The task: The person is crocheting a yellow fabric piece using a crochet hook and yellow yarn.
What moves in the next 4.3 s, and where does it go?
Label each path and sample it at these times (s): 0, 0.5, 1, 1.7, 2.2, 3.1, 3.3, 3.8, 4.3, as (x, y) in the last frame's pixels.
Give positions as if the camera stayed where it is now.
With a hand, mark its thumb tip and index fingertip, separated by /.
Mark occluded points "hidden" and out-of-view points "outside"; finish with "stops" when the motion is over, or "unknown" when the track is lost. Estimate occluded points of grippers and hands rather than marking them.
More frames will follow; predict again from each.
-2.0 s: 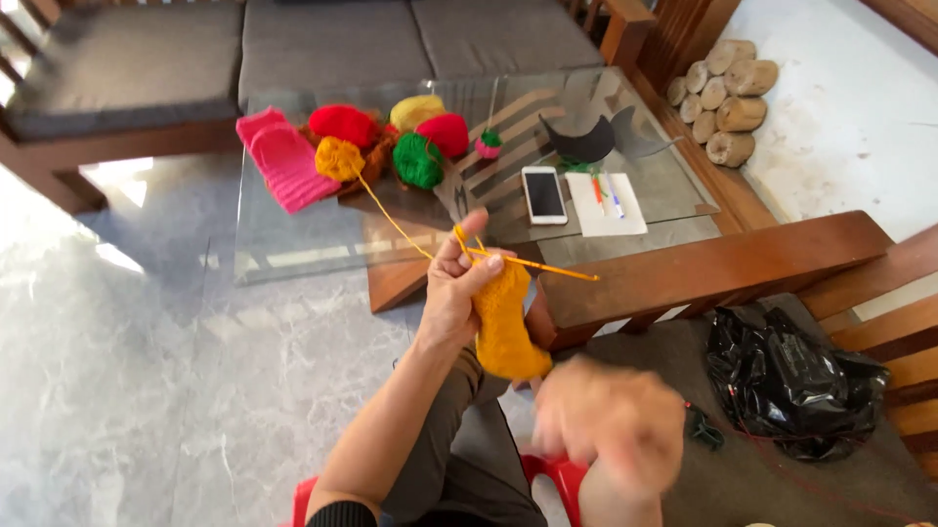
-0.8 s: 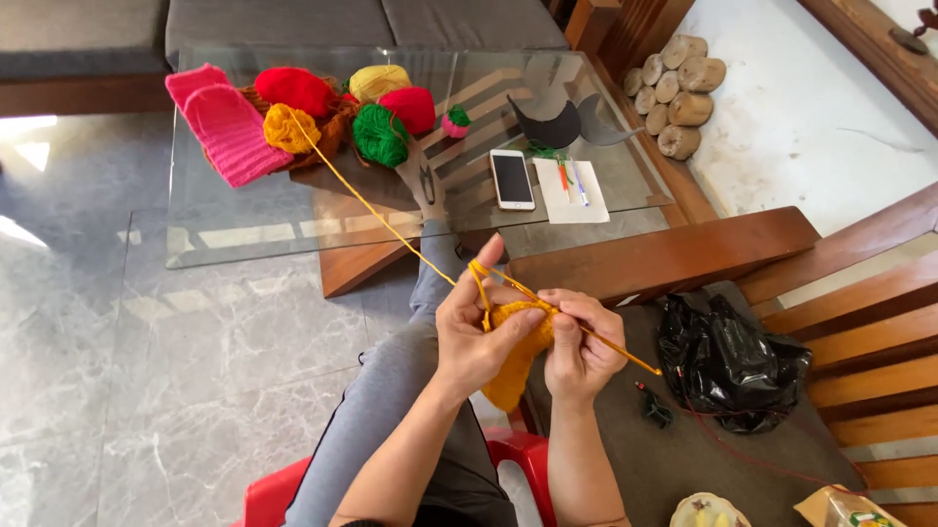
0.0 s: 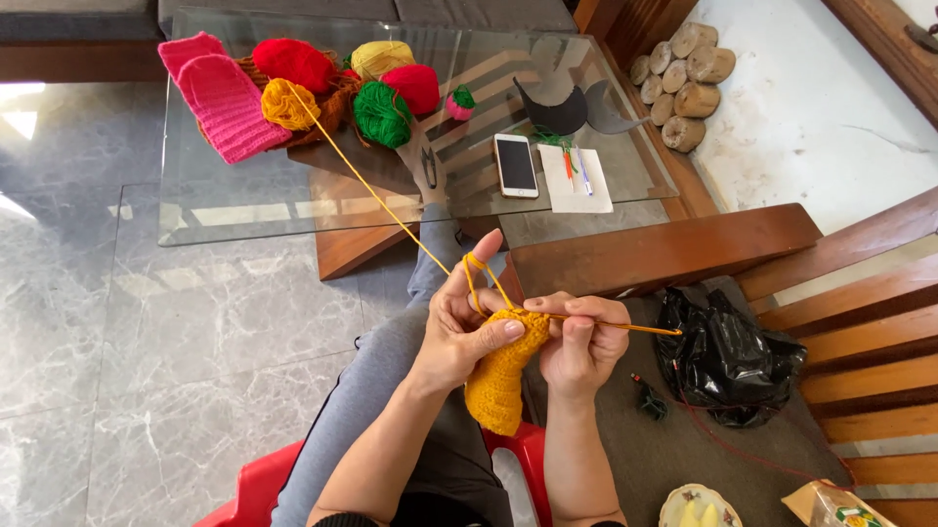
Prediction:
orange crochet hook: (601, 324) (609, 339) (610, 330) (606, 320) (608, 322) (603, 328) (596, 319) (595, 327) (591, 302)
left hand: (521, 331)/(491, 238) (521, 324)/(493, 243) (511, 325)/(502, 269) (509, 319)/(501, 276) (513, 319)/(501, 280) (516, 319)/(500, 268) (519, 316)/(498, 255) (511, 309)/(497, 269) (509, 305)/(495, 265)
right hand: (584, 319)/(571, 314) (594, 335)/(579, 327) (600, 330)/(583, 328) (598, 319)/(584, 319) (601, 320)/(586, 318) (586, 320)/(571, 318) (577, 316)/(563, 309) (573, 316)/(560, 309) (575, 305)/(562, 304)

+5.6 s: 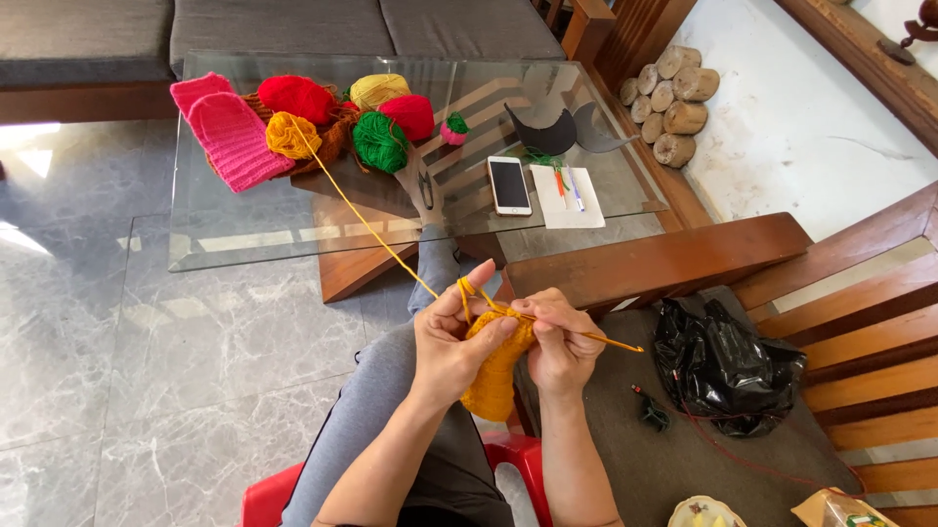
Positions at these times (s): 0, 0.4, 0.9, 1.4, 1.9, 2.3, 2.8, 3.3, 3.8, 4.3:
yellow crocheted fabric piece: (495, 369) (498, 375) (497, 372) (492, 373) (489, 373) (480, 377) (472, 407) (486, 409) (500, 393) (480, 403)
orange crochet hook: (569, 328) (552, 327) (558, 339) (573, 311) (579, 325) (588, 348) (586, 334) (576, 330) (587, 335) (573, 316)
left hand: (517, 326)/(489, 268) (513, 326)/(470, 262) (509, 322)/(453, 257) (509, 328)/(469, 257) (498, 324)/(472, 266) (498, 329)/(483, 273) (511, 371)/(523, 326) (506, 352)/(488, 270) (512, 329)/(489, 267) (500, 335)/(487, 290)
right hand: (536, 321)/(533, 313) (526, 317)/(524, 310) (530, 320)/(528, 313) (577, 313)/(557, 312) (570, 326)/(554, 321) (562, 345)/(547, 335) (568, 344)/(550, 343) (574, 331)/(555, 327) (572, 331)/(556, 323) (568, 319)/(551, 317)

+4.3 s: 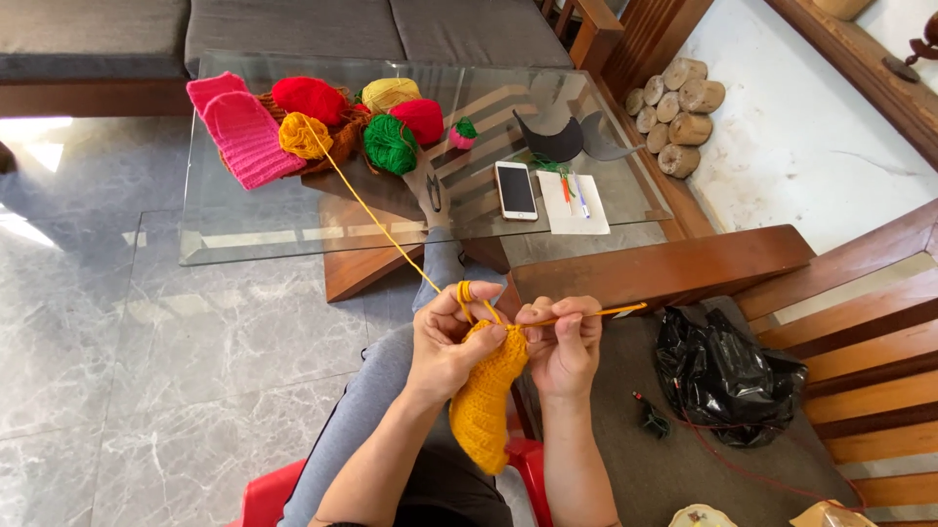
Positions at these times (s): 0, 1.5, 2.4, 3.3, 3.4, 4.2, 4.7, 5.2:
yellow crocheted fabric piece: (487, 398) (502, 395) (495, 406) (490, 394) (489, 394) (478, 401) (464, 407) (476, 410)
orange crochet hook: (579, 316) (584, 330) (541, 364) (580, 344) (583, 346) (565, 375) (554, 380) (607, 348)
left hand: (507, 332)/(496, 288) (522, 336)/(494, 264) (516, 336)/(480, 271) (500, 325)/(459, 253) (501, 327)/(462, 256) (496, 332)/(481, 273) (494, 340)/(493, 293) (508, 350)/(510, 304)
right hand: (575, 318)/(557, 316) (577, 330)/(560, 323) (508, 336)/(518, 334) (564, 340)/(548, 331) (565, 344)/(550, 334) (546, 376)/(524, 355) (536, 375)/(525, 358) (595, 351)/(580, 351)

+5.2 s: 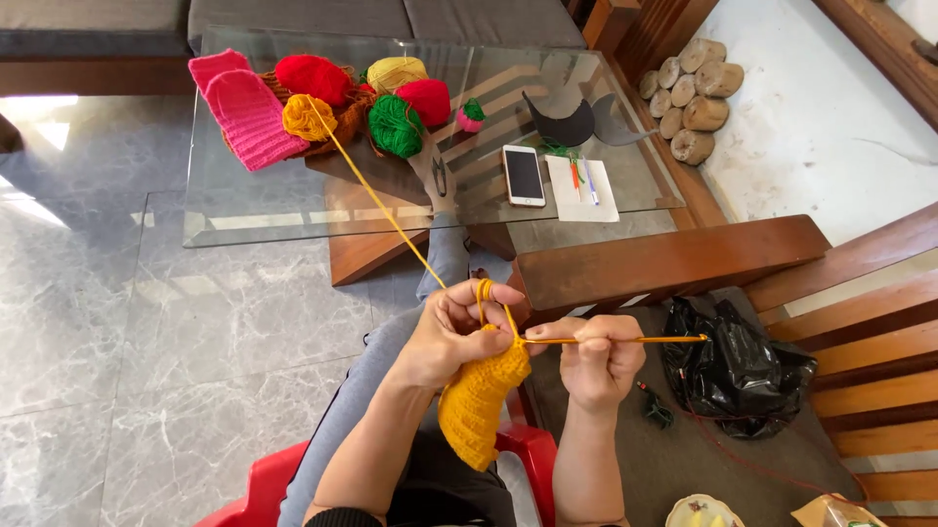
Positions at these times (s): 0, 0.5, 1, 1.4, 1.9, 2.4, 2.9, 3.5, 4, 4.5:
yellow crocheted fabric piece: (478, 398) (468, 392) (499, 367) (508, 368) (491, 377) (508, 355) (497, 365) (490, 375) (493, 387) (535, 397)
orange crochet hook: (613, 340) (592, 318) (589, 317) (550, 350) (592, 309) (606, 337) (553, 359) (608, 349) (585, 324) (617, 324)
left hand: (511, 339)/(514, 293) (518, 359)/(523, 297) (519, 329)/(515, 273) (519, 322)/(503, 267) (511, 331)/(507, 284) (518, 326)/(510, 287) (520, 322)/(504, 267) (513, 326)/(505, 296) (518, 325)/(511, 296) (466, 345)/(468, 327)
right hand: (601, 342)/(585, 342) (590, 321)/(573, 328) (577, 310)/(561, 310) (526, 323)/(523, 314) (599, 308)/(580, 307) (576, 329)/(562, 326) (525, 329)/(528, 318) (581, 339)/(567, 331) (562, 311)/(546, 310) (605, 322)/(584, 328)

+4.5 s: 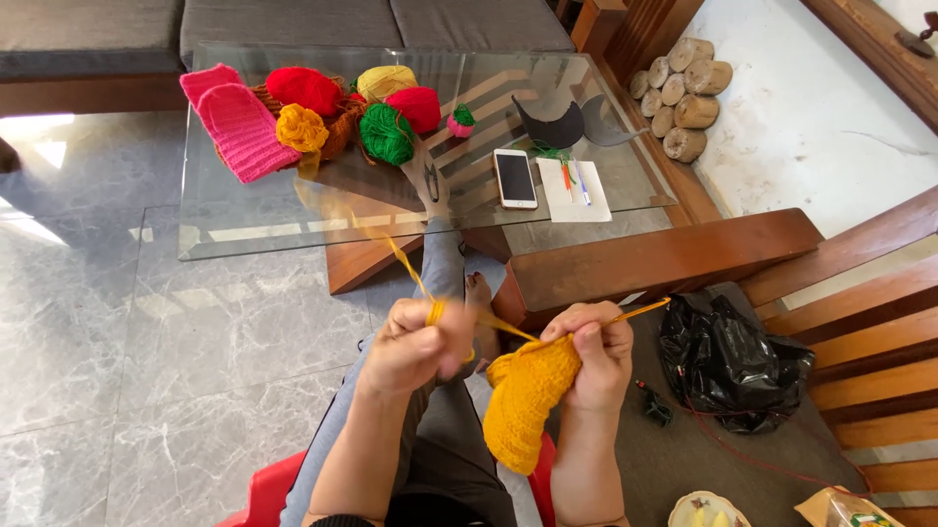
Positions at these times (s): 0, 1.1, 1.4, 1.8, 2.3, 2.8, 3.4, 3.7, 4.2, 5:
yellow crocheted fabric piece: (525, 398) (485, 401) (490, 370) (481, 407) (483, 388) (479, 404) (473, 390) (472, 395) (482, 391) (478, 385)
orange crochet hook: (604, 324) (588, 372) (539, 365) (574, 333) (573, 372) (578, 320) (593, 361) (598, 355) (592, 359) (578, 340)
left hand: (453, 349)/(455, 331) (509, 361)/(446, 241) (504, 336)/(427, 250) (505, 343)/(450, 245) (502, 346)/(433, 251) (506, 349)/(439, 243) (499, 342)/(455, 251) (499, 352)/(485, 279) (503, 338)/(497, 312) (495, 328)/(446, 245)
right hand: (592, 321)/(571, 329) (545, 358)/(540, 348) (516, 344)/(516, 334) (567, 331)/(550, 324) (549, 352)/(540, 338) (587, 321)/(566, 322) (581, 354)/(565, 354) (584, 348)/(565, 353) (560, 337)/(539, 344) (571, 333)/(553, 327)

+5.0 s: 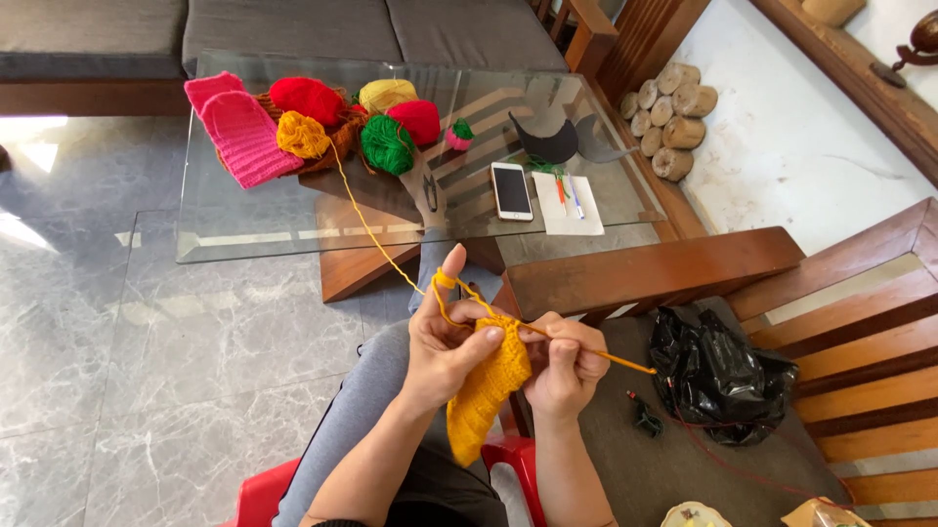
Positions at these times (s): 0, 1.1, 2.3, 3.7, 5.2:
yellow crocheted fabric piece: (484, 389) (469, 389) (494, 398) (461, 401) (493, 381)
orange crochet hook: (580, 347) (587, 367) (547, 361) (599, 360) (566, 347)
left hand: (501, 335)/(454, 253) (499, 344)/(495, 305) (512, 346)/(443, 264) (497, 358)/(482, 277) (507, 344)/(496, 277)
right hand: (574, 340)/(556, 334) (553, 350)/(540, 352) (522, 343)/(520, 331) (590, 357)/(565, 352) (556, 335)/(540, 321)

